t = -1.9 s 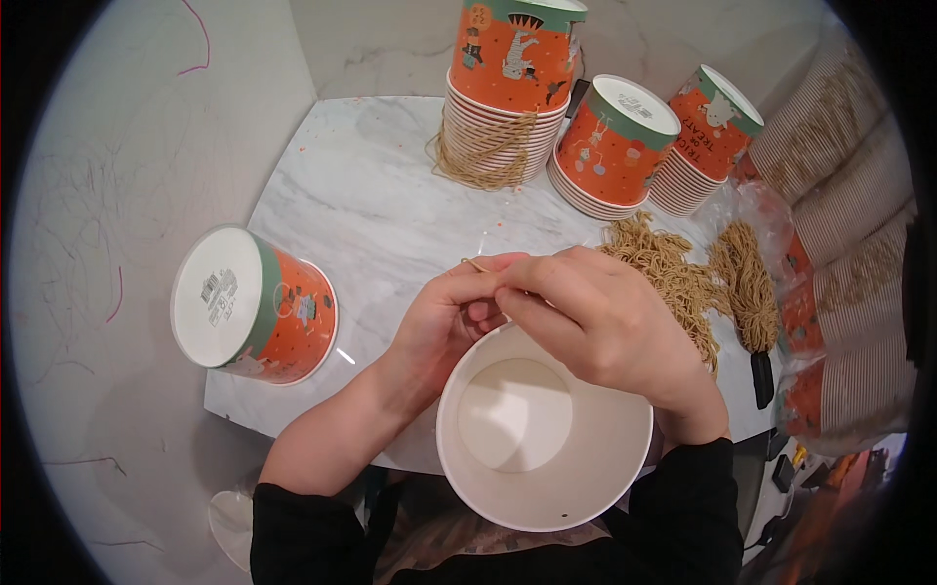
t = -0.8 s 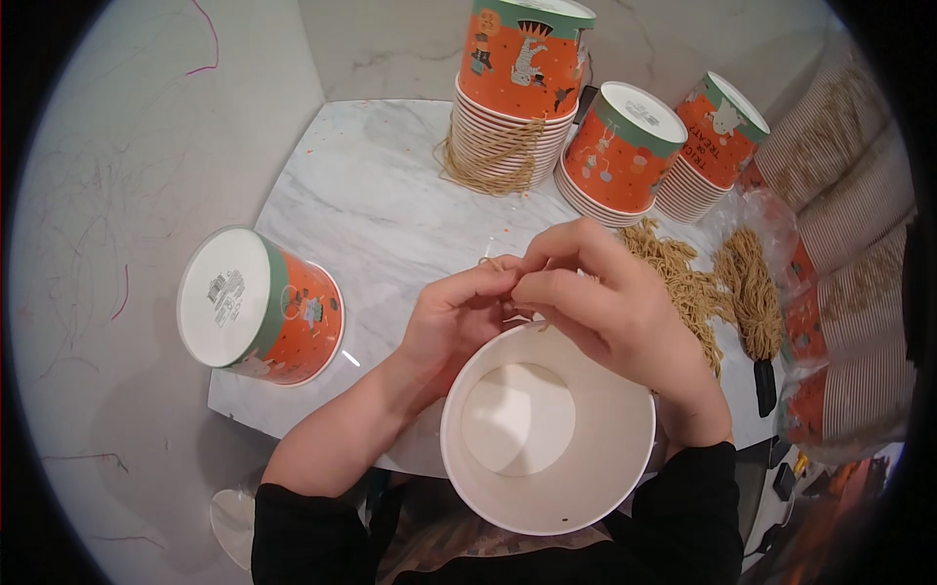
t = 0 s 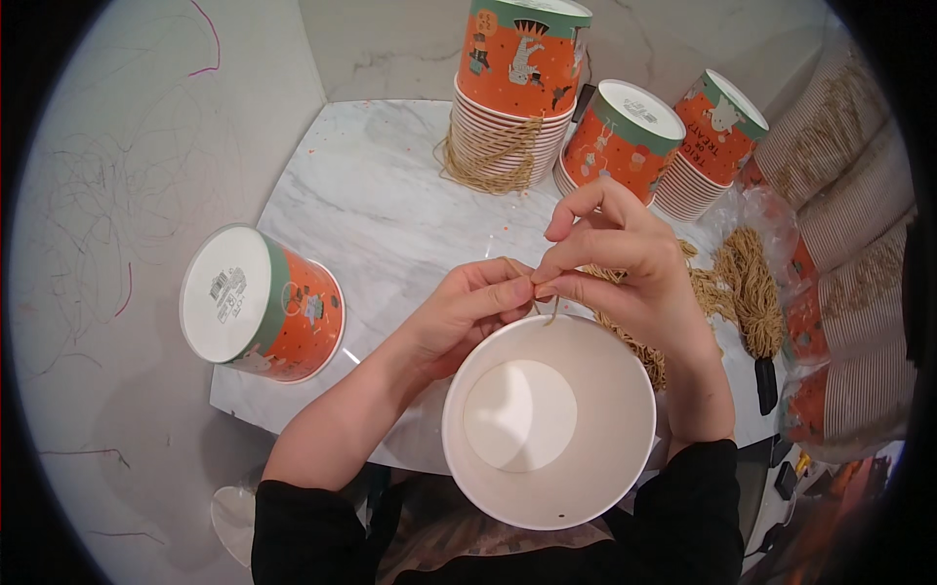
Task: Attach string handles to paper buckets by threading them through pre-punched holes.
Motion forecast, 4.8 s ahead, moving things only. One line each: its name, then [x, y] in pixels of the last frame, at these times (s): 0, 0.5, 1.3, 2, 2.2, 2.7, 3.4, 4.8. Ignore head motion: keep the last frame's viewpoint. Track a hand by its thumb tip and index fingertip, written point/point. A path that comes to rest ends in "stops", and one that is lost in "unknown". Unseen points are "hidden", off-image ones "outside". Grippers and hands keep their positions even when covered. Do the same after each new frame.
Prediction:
tan twine string: [530, 284] [513, 277] [507, 283] [511, 278] [510, 271] stops
left hand: [529, 280]/[541, 290] [518, 279]/[521, 270] [517, 285]/[511, 271] [521, 284]/[517, 268] [510, 275]/[504, 262] [506, 272]/[500, 260] [507, 269]/[507, 253] [506, 275]/[502, 264]
right hand: [549, 285]/[547, 272] [539, 299]/[537, 289] [543, 285]/[540, 277] [538, 284]/[541, 272] stops

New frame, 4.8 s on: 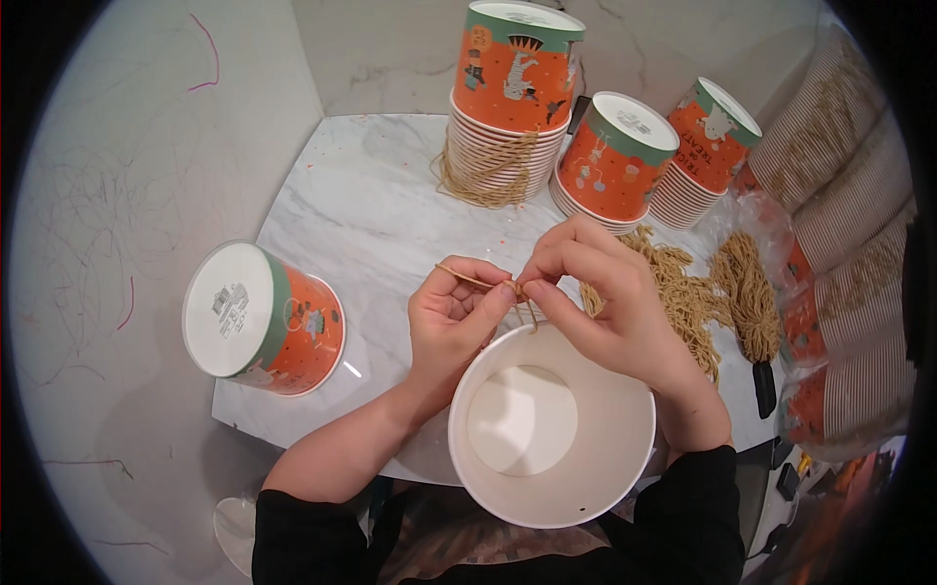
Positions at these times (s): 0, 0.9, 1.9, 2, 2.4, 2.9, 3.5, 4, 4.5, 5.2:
left hand: [504, 289]/[500, 278] [502, 291]/[499, 275] [517, 293]/[518, 283] [519, 292]/[517, 280] [516, 288]/[504, 276] [510, 287]/[495, 277] [509, 293]/[515, 290] [504, 284]/[505, 283] [497, 283]/[500, 274] [509, 288]/[513, 271]
right hand: [534, 296]/[539, 282] [537, 305]/[536, 293] [537, 294]/[540, 283] [537, 292]/[541, 283] [536, 296]/[540, 285] [536, 291]/[537, 277] [531, 292]/[537, 287] [538, 303]/[550, 296] [550, 304]/[562, 300] [557, 301]/[571, 299]

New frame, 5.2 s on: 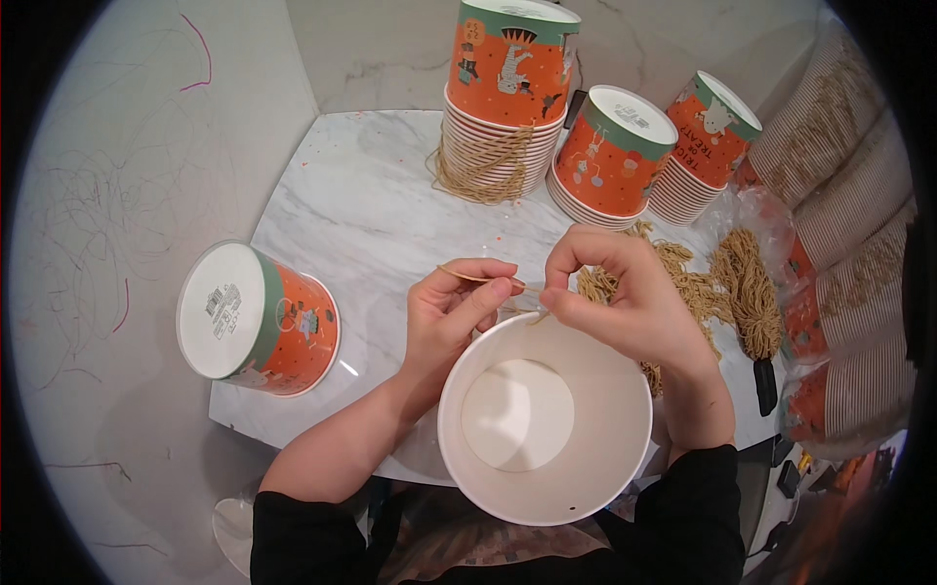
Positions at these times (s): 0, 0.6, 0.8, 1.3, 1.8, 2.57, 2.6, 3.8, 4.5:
paper bucket with white interior: [545, 418] [544, 416] [550, 411] [558, 404] [556, 404] [551, 414] [552, 415] [543, 431] [542, 433]
tan twine string: [508, 281] [497, 281] [488, 259] [532, 246] [520, 223] [501, 270] stops
left hand: [504, 287]/[508, 269] [483, 273]/[492, 257] [445, 241]/[452, 221] [522, 293]/[511, 221] [499, 272]/[488, 221] [518, 287]/[479, 257] [521, 288]/[480, 259] [505, 298]/[488, 257] [486, 261]/[479, 246]
right hand: [553, 300]/[567, 298] [554, 305]/[565, 302] [563, 314]/[575, 306] [567, 223]/[560, 260] [536, 236]/[529, 251] [538, 267]/[525, 257] [538, 280]/[521, 269] [534, 293]/[533, 281] [535, 260]/[538, 261]

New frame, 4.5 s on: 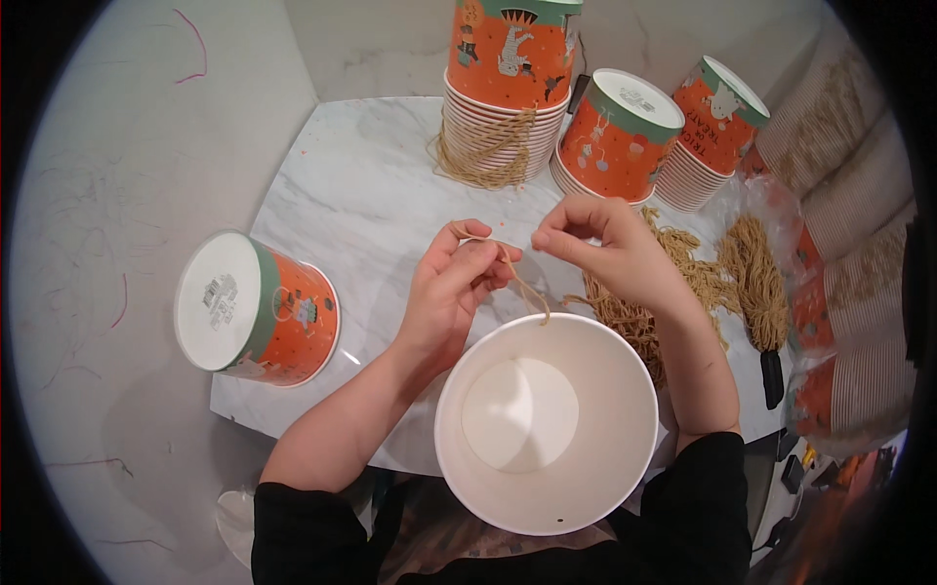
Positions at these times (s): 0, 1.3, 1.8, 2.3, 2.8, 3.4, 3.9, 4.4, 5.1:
paper bucket with white interior: [546, 424] [547, 421] [548, 420] [543, 401] [544, 390] [540, 376] [551, 397] stops
tan twine string: [505, 257] [495, 255] [496, 254] [454, 232] [455, 232] [447, 243] [448, 242] [596, 242] [612, 184]
left hand: [488, 246]/[481, 230] [478, 242]/[462, 234] [478, 241]/[459, 240] [433, 221]/[417, 227] [432, 219]/[414, 226] [428, 225]/[417, 220] [436, 192]/[446, 180] [587, 254]/[572, 268] [510, 214]/[507, 227]
right hand: [539, 244]/[542, 246] [507, 262]/[517, 284] [519, 267]/[528, 286] [537, 272]/[538, 286] [548, 267]/[546, 281] [814, 387]/[707, 418] [745, 570]/outside [607, 186]/[553, 261] [715, 144]/[706, 145]

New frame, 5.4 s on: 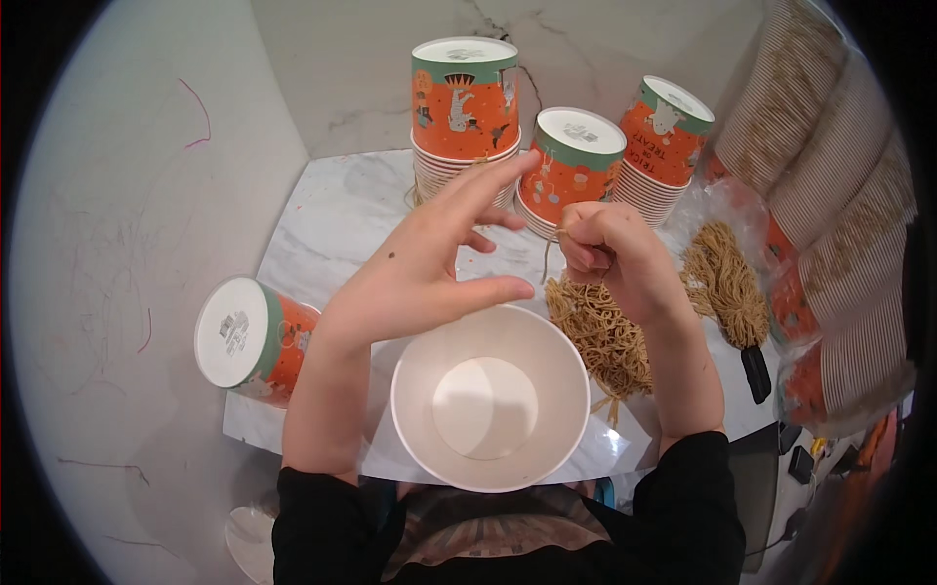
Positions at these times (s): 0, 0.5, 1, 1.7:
tan twine string: [552, 246] [550, 239] [512, 256] [543, 260]
left hand: [527, 284]/[529, 155] [516, 248]/[528, 248] [498, 260]/[488, 256] [500, 262]/[493, 268]
right hand: [575, 225]/[595, 253] [590, 221]/[594, 255] [517, 269]/[513, 251] [524, 272]/[524, 260]

